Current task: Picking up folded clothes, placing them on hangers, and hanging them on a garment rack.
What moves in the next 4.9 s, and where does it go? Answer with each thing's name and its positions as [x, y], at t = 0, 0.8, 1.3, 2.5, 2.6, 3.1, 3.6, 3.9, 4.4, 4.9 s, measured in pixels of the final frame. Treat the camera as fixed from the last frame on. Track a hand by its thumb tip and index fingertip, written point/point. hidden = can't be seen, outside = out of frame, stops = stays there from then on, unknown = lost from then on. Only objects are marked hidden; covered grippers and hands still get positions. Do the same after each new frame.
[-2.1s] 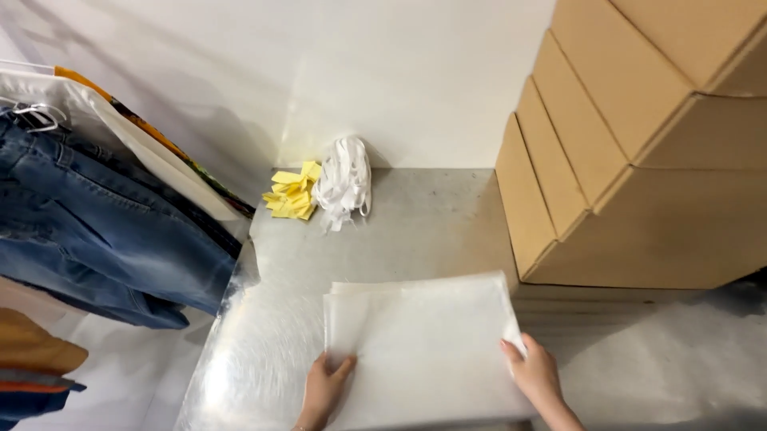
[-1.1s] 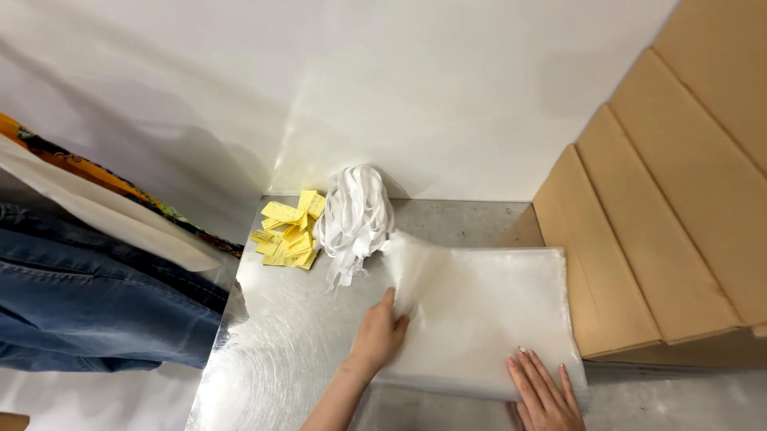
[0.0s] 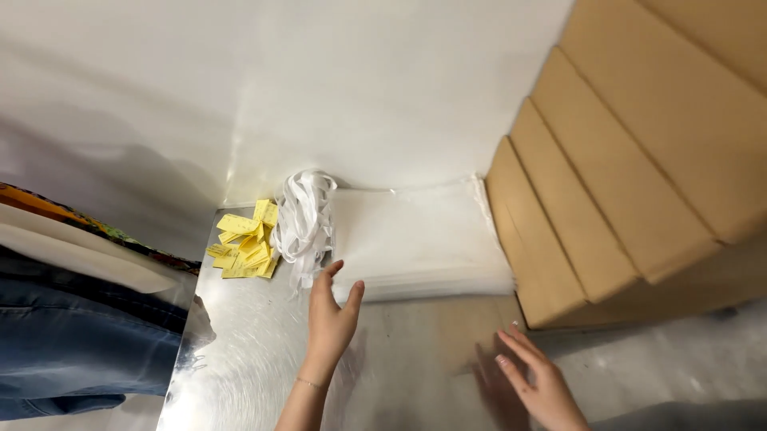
left hand: [358, 285]/[342, 264] [751, 368]/[744, 353] outside outside outside outside unknown
right hand: [501, 363]/[499, 333] outside outside outside outside outside outside unknown

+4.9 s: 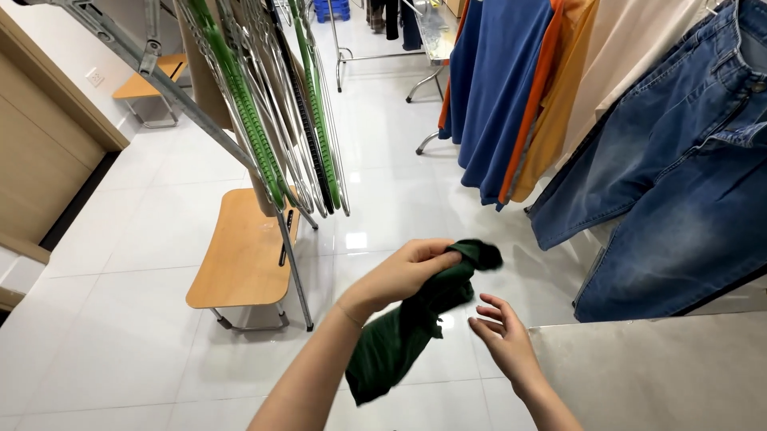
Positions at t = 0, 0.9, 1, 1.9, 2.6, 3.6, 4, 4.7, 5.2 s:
dark green shirt: [413, 317] [430, 327] [442, 331] [410, 335] [313, 306] [381, 280] [413, 293] [396, 349] [463, 330]
silver wire hanger: [336, 126] [336, 126] [336, 126] [336, 126] [338, 97] [482, 310] [500, 311] [417, 305] [495, 242]
left hand: [459, 253]/[471, 268] [444, 343]/[437, 302] [420, 307]/[426, 293] [374, 289]/[377, 262] [306, 243]/[328, 223] [394, 264]/[426, 219] [431, 257]/[418, 252] [350, 288]/[343, 284] [373, 242]/[383, 237]
right hand: [473, 320]/[479, 297] [418, 257]/[426, 276] [436, 253]/[424, 266] [401, 263]/[431, 274] [344, 115]/[349, 117] [537, 404]/[529, 364] [578, 396]/[542, 363] [550, 381]/[557, 382] [612, 299]/[596, 292]

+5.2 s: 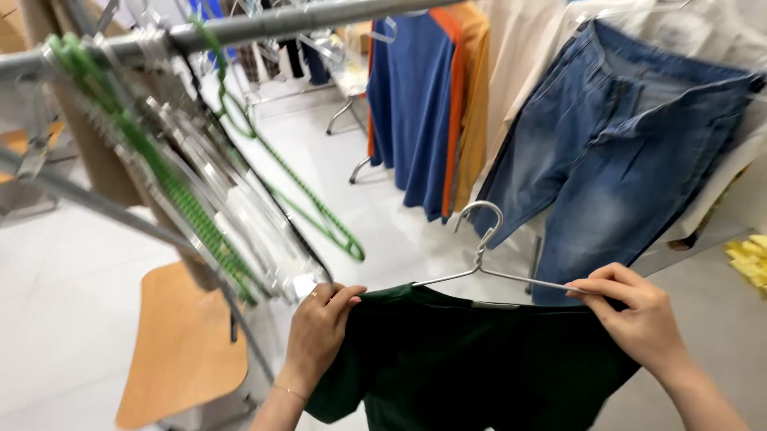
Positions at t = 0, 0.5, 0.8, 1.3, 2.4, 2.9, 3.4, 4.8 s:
dark green shirt: [473, 365] [558, 208] [592, 153] [598, 167] [587, 161] stops
silver wire hanger: [479, 272] [602, 79] [681, 7] [694, 7] [693, 42] stops
left hand: [354, 299]/[362, 289] [400, 214]/[391, 201] [438, 194]/[431, 185] [455, 192]/[455, 187] outside unknown
right hand: [580, 292]/[567, 290] [688, 121]/[687, 112] [731, 61]/[737, 55] [717, 92]/[739, 67] outside unknown

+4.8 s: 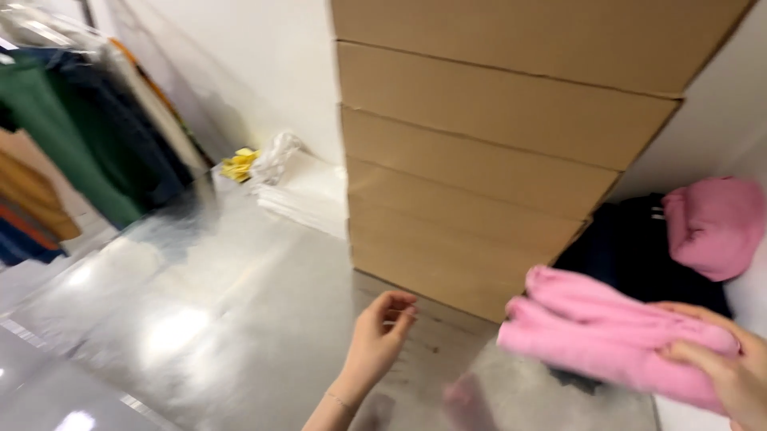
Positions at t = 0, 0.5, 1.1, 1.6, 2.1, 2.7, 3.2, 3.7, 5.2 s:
pink printed T-shirt: [617, 335] outside outside outside outside outside outside outside outside
left hand: [411, 311]/[415, 306] outside outside outside outside outside outside outside outside
right hand: [663, 349]/[655, 310] outside/[247, 364] outside outside outside outside outside outside outside

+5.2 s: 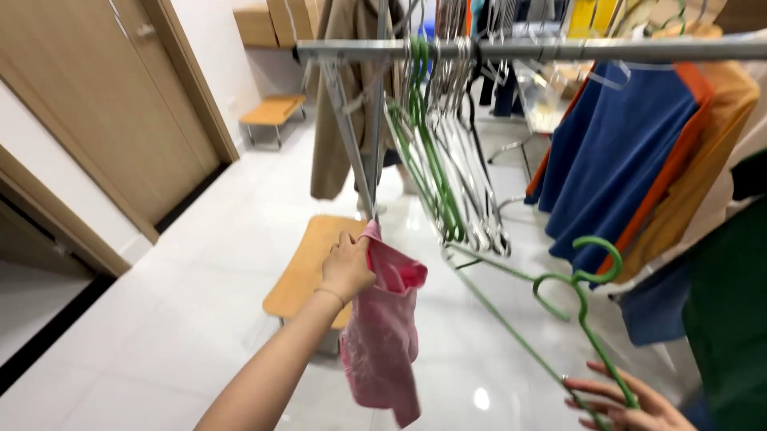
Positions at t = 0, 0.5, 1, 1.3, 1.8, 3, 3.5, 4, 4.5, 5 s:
pink printed T-shirt: [383, 323] [364, 355] [398, 397] [363, 385] [457, 422] outside outside stops
green plastic hanger: [563, 311] [447, 375] [453, 393] [368, 313] [498, 360] outside outside stops
left hand: [366, 272]/[371, 229] [386, 375]/[400, 331] [355, 353]/[338, 350] [263, 304]/[259, 321] [381, 347]/[395, 333] unknown
right hand: [614, 394]/[589, 362] outside/[463, 419] [520, 430]/[462, 419] [502, 417]/[501, 404] [563, 394]/[575, 374] outside outside outside unknown

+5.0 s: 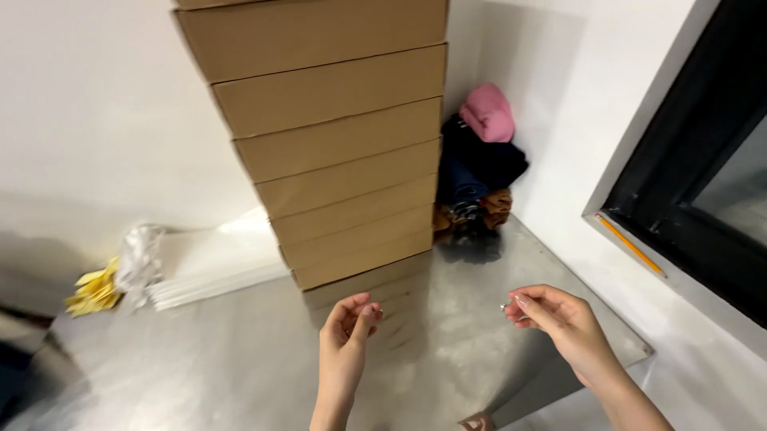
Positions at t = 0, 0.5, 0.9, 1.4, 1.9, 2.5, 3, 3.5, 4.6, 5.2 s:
plain pink garment: [488, 113] [488, 113] [488, 113] [484, 107] [444, 209] outside hidden hidden outside outside
left hand: [366, 309]/[370, 299] [411, 202]/[412, 195] [419, 181]/[420, 179] [382, 183]/[381, 180] [351, 238]/[340, 238] unknown
right hand: [520, 300]/[507, 300] [550, 204]/[547, 201] [511, 136]/[529, 115] [483, 130]/[490, 116] [461, 184]/[439, 179] outside unknown

